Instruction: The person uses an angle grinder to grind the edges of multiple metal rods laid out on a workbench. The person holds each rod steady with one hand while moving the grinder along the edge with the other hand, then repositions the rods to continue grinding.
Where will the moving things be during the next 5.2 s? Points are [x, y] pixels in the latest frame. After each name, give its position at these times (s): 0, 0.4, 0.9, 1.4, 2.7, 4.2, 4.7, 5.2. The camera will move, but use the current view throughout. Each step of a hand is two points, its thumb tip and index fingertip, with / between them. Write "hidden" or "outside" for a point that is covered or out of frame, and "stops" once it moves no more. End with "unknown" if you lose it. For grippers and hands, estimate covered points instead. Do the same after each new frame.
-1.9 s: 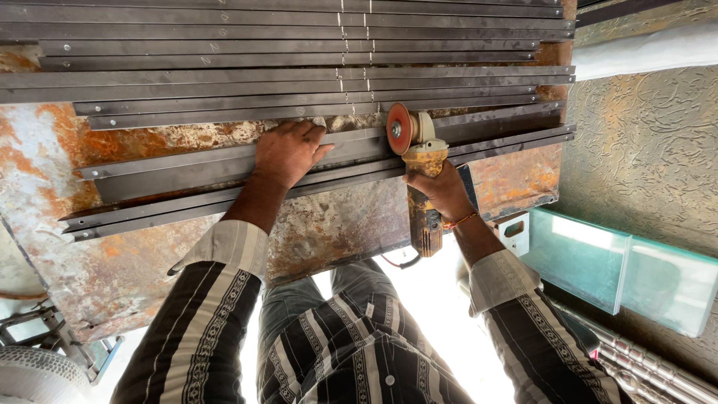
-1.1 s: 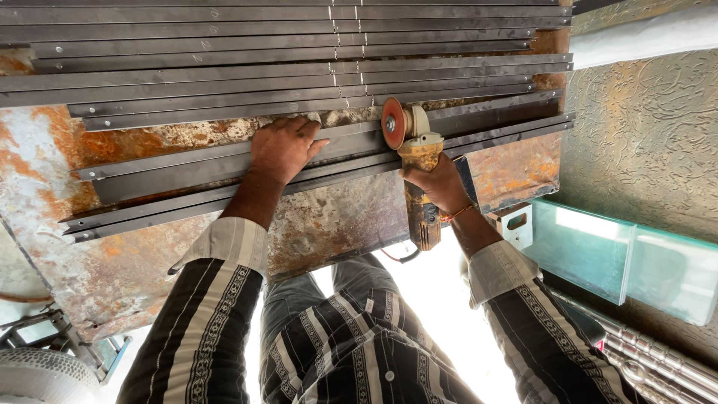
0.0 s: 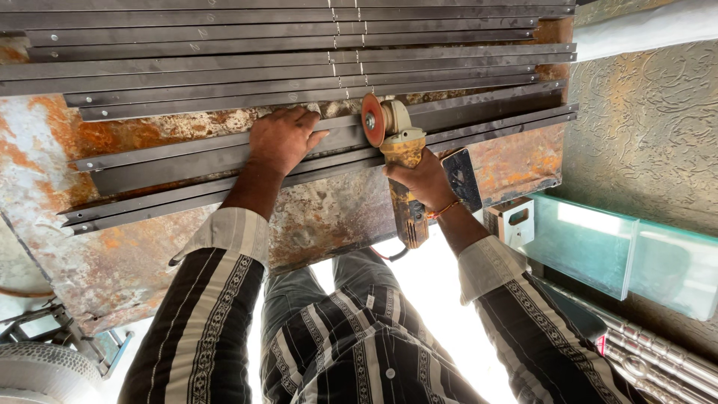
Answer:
yellow angle grinder with red disc: [404, 166] [404, 167] [404, 166] [405, 165] [430, 174] [428, 167] [418, 167] [418, 167]
dark metal rod: [330, 125] [329, 125] [328, 125] [330, 124] [328, 114] [326, 106] stops
left hand: [328, 136]/[309, 123] [328, 135]/[309, 122] [329, 136]/[310, 120] [328, 137]/[311, 123] [313, 155]/[307, 142] [312, 145]/[305, 129] stops
right hand: [386, 172]/[391, 163] [386, 172]/[389, 164] [384, 171]/[389, 164] [386, 171]/[389, 165] [416, 179]/[418, 170] [411, 173]/[415, 166] [398, 175]/[404, 169] [400, 175]/[404, 170]

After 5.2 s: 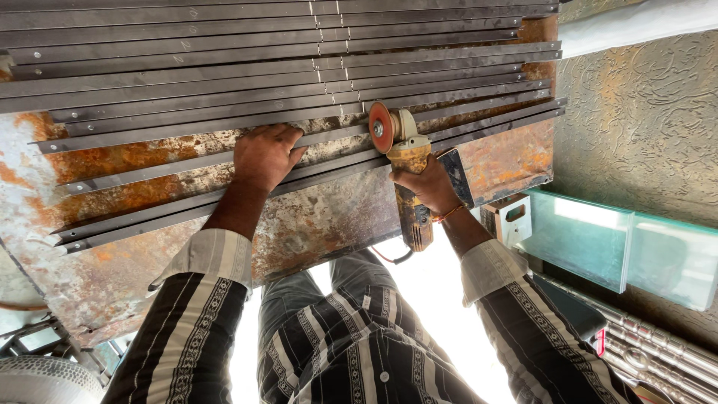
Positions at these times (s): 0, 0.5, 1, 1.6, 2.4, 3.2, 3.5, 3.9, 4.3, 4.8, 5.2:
yellow angle grinder with red disc: [411, 169] [410, 170] [411, 170] [412, 170] [394, 175] [395, 174] [396, 174] [395, 174] [413, 175] [424, 186] [421, 186]
left hand: [306, 150]/[296, 136] [307, 149]/[297, 136] [307, 150]/[297, 136] [308, 149]/[298, 135] [311, 149]/[300, 133] [312, 148]/[301, 133] [312, 148]/[301, 133] [312, 149]/[301, 133] [296, 141]/[294, 135] [333, 180]/[316, 159] [323, 165]/[310, 148]
right hand: [393, 178]/[397, 172] [393, 179]/[396, 173] [392, 177]/[396, 172] [394, 178]/[396, 172] [378, 180]/[383, 172] [377, 181]/[384, 169] [377, 181]/[383, 170] [378, 181]/[383, 171] [398, 182]/[400, 173] [411, 193]/[412, 186] [406, 193]/[408, 185]

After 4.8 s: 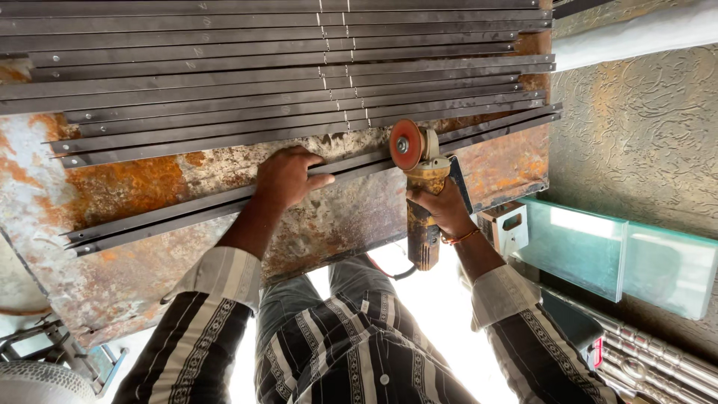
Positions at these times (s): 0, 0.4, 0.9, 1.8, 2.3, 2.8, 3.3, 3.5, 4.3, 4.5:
yellow angle grinder with red disc: [424, 189] [421, 189] [410, 184] [410, 182] [407, 181] [407, 182] [393, 187] stops
dark metal rod: [321, 169] [319, 156] [317, 150] stops
dark metal rod: [326, 180] [326, 168] [325, 163] stops
left hand: [334, 182]/[318, 160] [325, 167]/[312, 150] [320, 158]/[305, 141] [320, 157]/[307, 141] stops
right hand: [411, 195]/[412, 189] [406, 196]/[408, 188] [395, 190]/[399, 182] [392, 187]/[395, 180] [391, 188]/[393, 181] [392, 189]/[395, 180] [378, 196]/[381, 186] stops

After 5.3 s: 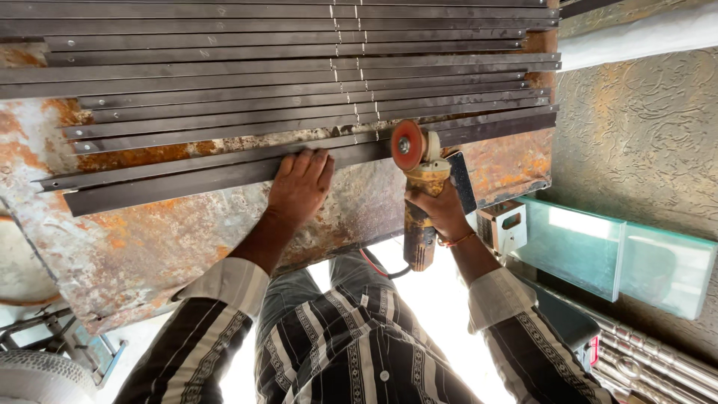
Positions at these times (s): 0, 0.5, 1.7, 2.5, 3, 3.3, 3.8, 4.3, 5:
yellow angle grinder with red disc: [423, 191] [431, 200] [422, 197] [421, 196] [421, 197] [421, 197] [409, 201] stops
right hand: [408, 197]/[412, 185] [417, 206]/[420, 197] [406, 203]/[412, 193] [404, 201]/[410, 194] [405, 202]/[409, 195] [406, 203]/[410, 197] [393, 207]/[398, 197] stops

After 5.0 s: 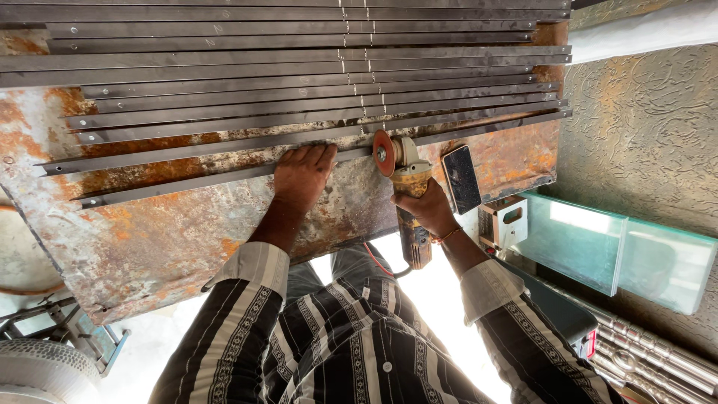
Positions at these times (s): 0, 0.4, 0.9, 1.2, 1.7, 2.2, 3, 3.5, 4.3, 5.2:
yellow angle grinder with red disc: [411, 193] [411, 193] [439, 183] [453, 182] [429, 144] [420, 117] [431, 90] [426, 41] [412, 8] [415, 79]
dark metal rod: [337, 102] [337, 102] [337, 102] [337, 102] [337, 102] [337, 102] [333, 106] [350, 100] [343, 75] [336, 96]
dark metal rod: [338, 114] [338, 114] [338, 114] [338, 114] [338, 114] [338, 114] [342, 114] [360, 103] [355, 75] [346, 95]
dark metal rod: [328, 134] [328, 134] [328, 134] [332, 116] [329, 91] [329, 91] [352, 118] [371, 114] [365, 85] [356, 98]
dark metal rod: [340, 156] [340, 156] [334, 140] [335, 128] [338, 101] [338, 101] [363, 117] [383, 109] [376, 81] [364, 96]
bundle of dark metal rods: [328, 42] [328, 42] [328, 42] [328, 42] [330, 10] [326, 2] [311, 58] [313, 83] [293, 79] [284, 109]
left hand: [333, 160]/[331, 146] [332, 161]/[331, 147] [325, 151]/[316, 140] [332, 138]/[322, 96] outside outside [244, 68]/[209, 50] [260, 114]/[224, 113] [257, 133]/[205, 121] [395, 188]/[386, 146]
right hand: [394, 201]/[401, 192] [395, 201]/[400, 193] [426, 190]/[427, 178] [440, 189]/[443, 175] [424, 148]/[421, 122] [415, 118]/[410, 98] [428, 91]/[420, 75] [423, 40]/[408, 30] [406, 1]/outside [399, 87]/[399, 72]

